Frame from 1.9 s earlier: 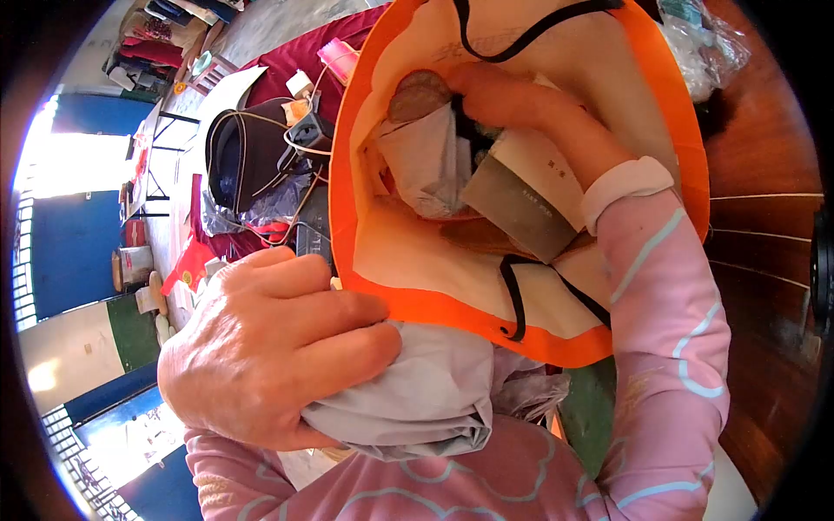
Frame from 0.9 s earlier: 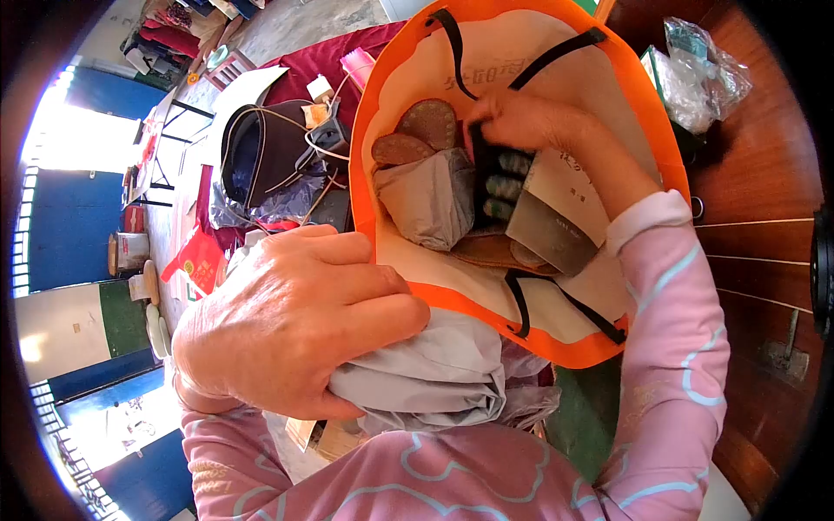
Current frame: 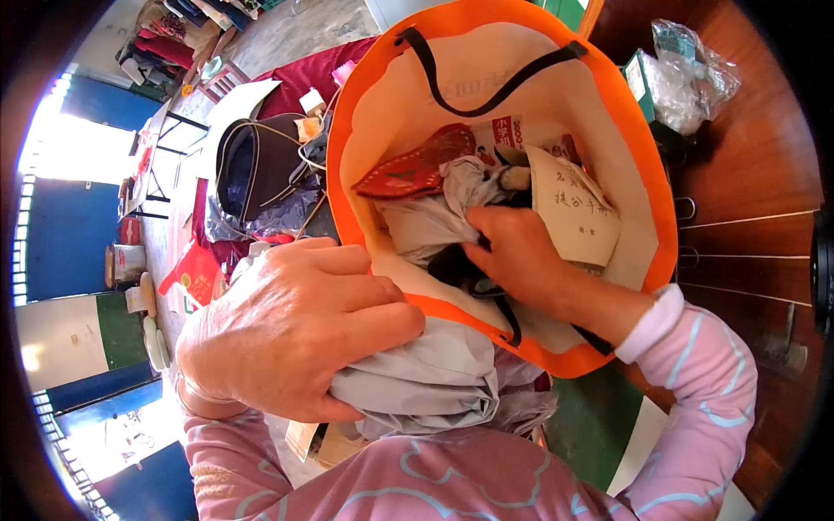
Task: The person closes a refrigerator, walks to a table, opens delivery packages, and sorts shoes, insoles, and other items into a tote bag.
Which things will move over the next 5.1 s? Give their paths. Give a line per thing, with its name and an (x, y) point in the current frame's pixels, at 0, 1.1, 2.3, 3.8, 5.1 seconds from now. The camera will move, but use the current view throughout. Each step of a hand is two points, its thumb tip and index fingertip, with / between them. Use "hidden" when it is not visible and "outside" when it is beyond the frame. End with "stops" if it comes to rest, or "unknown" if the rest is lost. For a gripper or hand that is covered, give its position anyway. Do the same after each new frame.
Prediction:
orange tote bag: (502, 189) (525, 166) (493, 194) (484, 177) (451, 194)
small gray mailer with black contents: (437, 215) (486, 231) (416, 257) (439, 250) (418, 245)
beige and gray booklet: (573, 211) (573, 211) (573, 211) (493, 210) (467, 220)
small cartoon notebook: (560, 147) (560, 147) (560, 147) (560, 147) (526, 145)
left hand: (365, 405)/(395, 325) (369, 405)/(415, 321) (365, 390)/(407, 325) (370, 393)/(398, 322) (362, 383)/(391, 318)
right hand: (472, 246)/(481, 236) (524, 359)/(512, 340) (487, 214)/(492, 211) (486, 275)/(487, 258) (542, 135)/(536, 124)

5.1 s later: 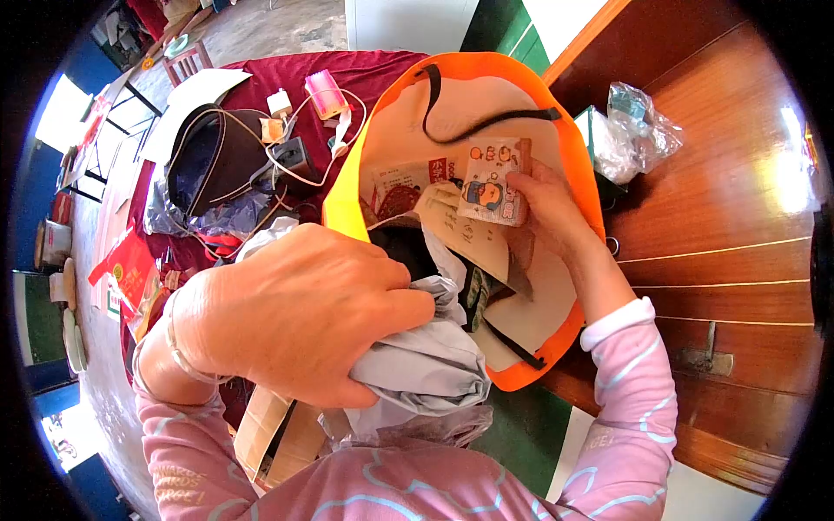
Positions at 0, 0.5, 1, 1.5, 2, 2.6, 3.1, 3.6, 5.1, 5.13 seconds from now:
orange tote bag: (463, 215) (476, 219) (500, 235) (485, 212) (476, 207) (471, 214) (475, 208) (479, 207) hidden hidden
large gray mailer package: (420, 369) (426, 369) (424, 370) (417, 368) (421, 366) (417, 369) (417, 369) (434, 366) (449, 273) (503, 241)
beige and gray booklet: (472, 237) (472, 237) (472, 237) (472, 237) (472, 237) (472, 237) (472, 237) (518, 286) hidden hidden
small cartoon notebook: (495, 182) (513, 216) (522, 267) hidden hidden hidden hidden hidden hidden hidden
red and white book: (410, 182) (410, 182) (410, 182) (410, 182) (410, 182) (420, 193) (424, 200) (427, 238) hidden hidden
left hand: (361, 384)/(398, 318) (364, 380)/(401, 317) (361, 383)/(407, 317) (357, 381)/(404, 317) (361, 380)/(407, 314) (362, 380)/(405, 314) (357, 385)/(404, 314) (382, 386)/(416, 321) (114, 97)/(183, 6) (148, 54)/outside
right hand: (504, 175)/(498, 164) (525, 220)/(520, 213) (541, 268)/(531, 255) (438, 196)/(461, 173) (464, 195)/(466, 199) (462, 187)/(460, 187) (464, 205)/(459, 193) (452, 276)/(444, 270) (469, 346)/(443, 324) (463, 352)/(444, 324)

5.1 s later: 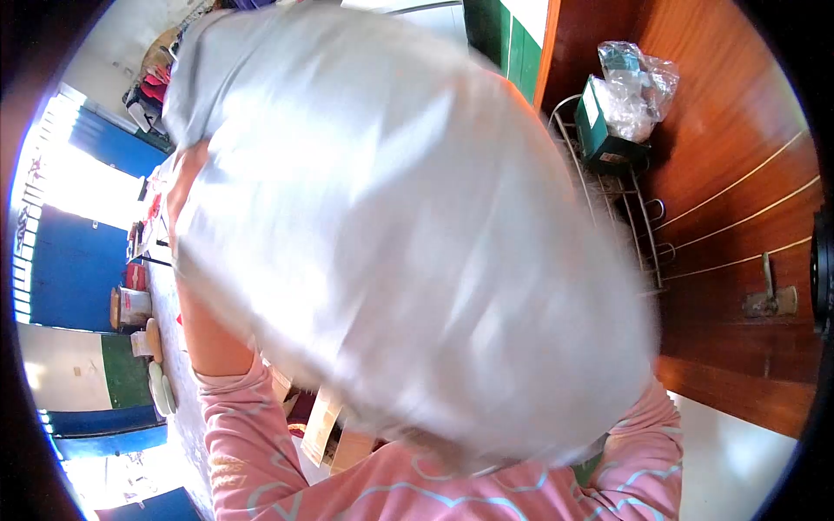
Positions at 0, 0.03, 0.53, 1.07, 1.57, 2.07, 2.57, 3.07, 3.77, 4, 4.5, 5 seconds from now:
orange tote bag: hidden hidden (390, 331) (390, 331) (390, 331) (390, 331) (390, 331) (390, 331) (467, 269) (473, 265) (485, 201) (478, 199)
large gray mailer package: (410, 234) (438, 201) (427, 133) (320, 209) (205, 278) (225, 266) (246, 254) (267, 243) (480, 154) (475, 208) (494, 188) (479, 173)
clear plastic bag with red logo: (481, 390) (481, 390) (481, 390) (461, 399) (585, 322) (454, 143) (462, 147) (477, 175) hidden hidden hidden hidden
left hand: (198, 174)/(212, 127) (209, 157)/(226, 113) (244, 130)/(276, 112) (174, 256)/(197, 220) (138, 332)/(146, 287) unknown
right hand: (482, 310)/(466, 299) (479, 316)/(467, 299) (487, 347)/(494, 299) (466, 383)/(449, 365) (634, 290)/(626, 272) (512, 150)/(517, 119) (458, 233)/(468, 219) (499, 174)/(498, 128) (545, 291)/(545, 273) (598, 258)/(602, 225) (605, 262)/(601, 236) (591, 264)/(590, 232)

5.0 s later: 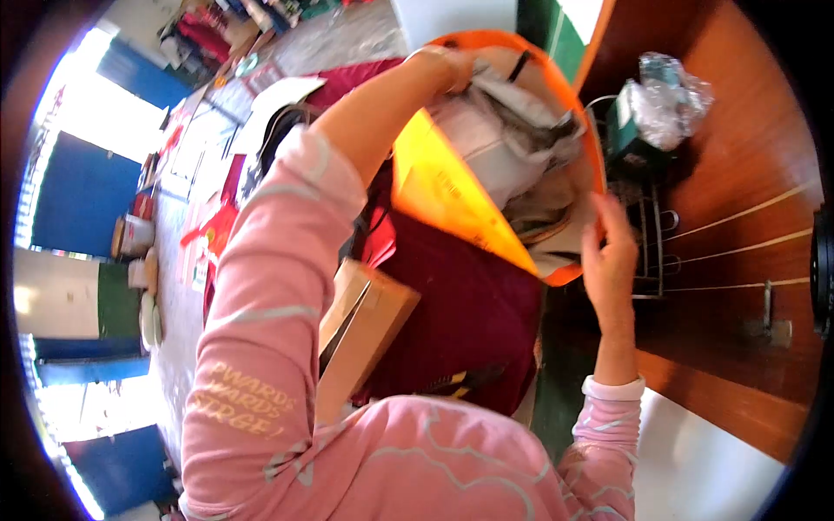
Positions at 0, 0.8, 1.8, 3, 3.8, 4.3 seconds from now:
large gray mailer package: (502, 137) (523, 159) (291, 153) (291, 208) (280, 214) (273, 215)
long brown cardboard box: (362, 332) (349, 347) (408, 344) (665, 220) (643, 202) (635, 180)
left hand: (455, 79)/(467, 70) (479, 116)/(485, 102) (217, 131)/(224, 129) (246, 208)/(251, 201) (244, 210)/(253, 210) (243, 219)/(253, 223)
right hand: (593, 226)/(596, 196) (351, 319)/(324, 303) (429, 376)/(417, 326) (670, 238)/(706, 230) (656, 216)/(678, 189) (668, 188)/(666, 154)

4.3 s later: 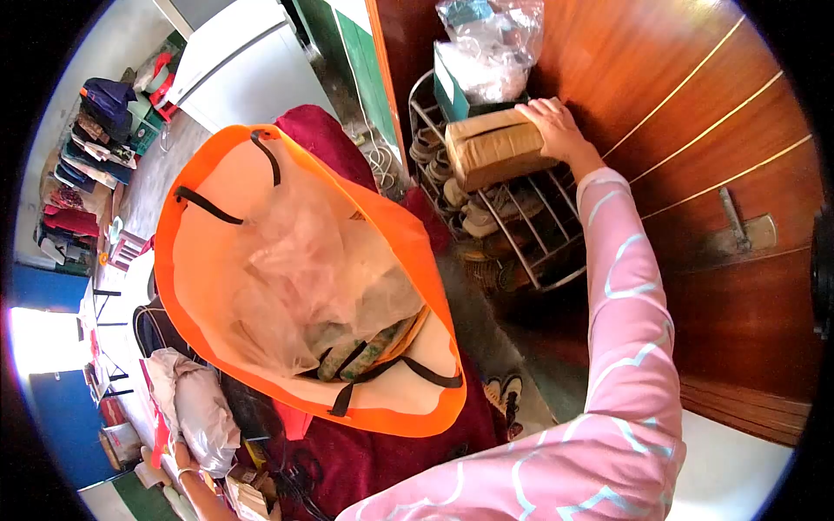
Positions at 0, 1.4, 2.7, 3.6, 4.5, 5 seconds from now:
orange tote bag: (310, 280) (308, 283) (520, 252) (472, 230) (527, 199) (524, 203)
left hand: (178, 429)/(188, 424) (165, 467)/(156, 456) (357, 470)/(354, 440) (489, 343)/(474, 311) (475, 264)/(475, 252) (460, 279)/(464, 258)
right hand: (542, 141)/(519, 105) (286, 382)/(310, 365) (559, 275)/(573, 269) (501, 360)/(507, 357) (572, 313)/(589, 278) (566, 279)/(578, 265)

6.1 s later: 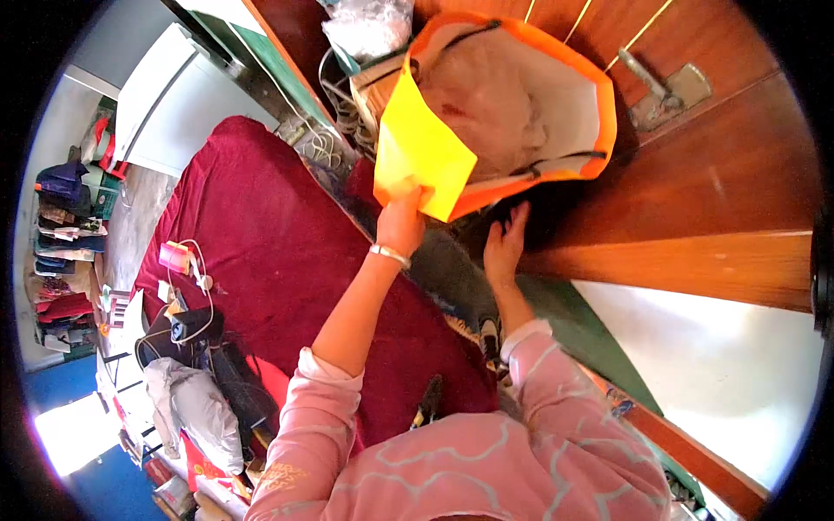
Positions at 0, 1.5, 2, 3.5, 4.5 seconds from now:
orange tote bag: (493, 117) (347, 221) (225, 404) (276, 426) (276, 426)
clear plastic bag with red logo: (485, 104) (485, 104) (485, 104) (254, 147) (178, 269)
left hand: (416, 207)/(421, 192) (256, 325)/(253, 301) (237, 465)/(235, 420) (213, 481)/(136, 483) (122, 473)/(122, 443)
right hand: (496, 221)/(529, 202) (614, 186)/(584, 88) (278, 369)/(253, 344) (118, 342)/(121, 336) (80, 376)/(83, 343)

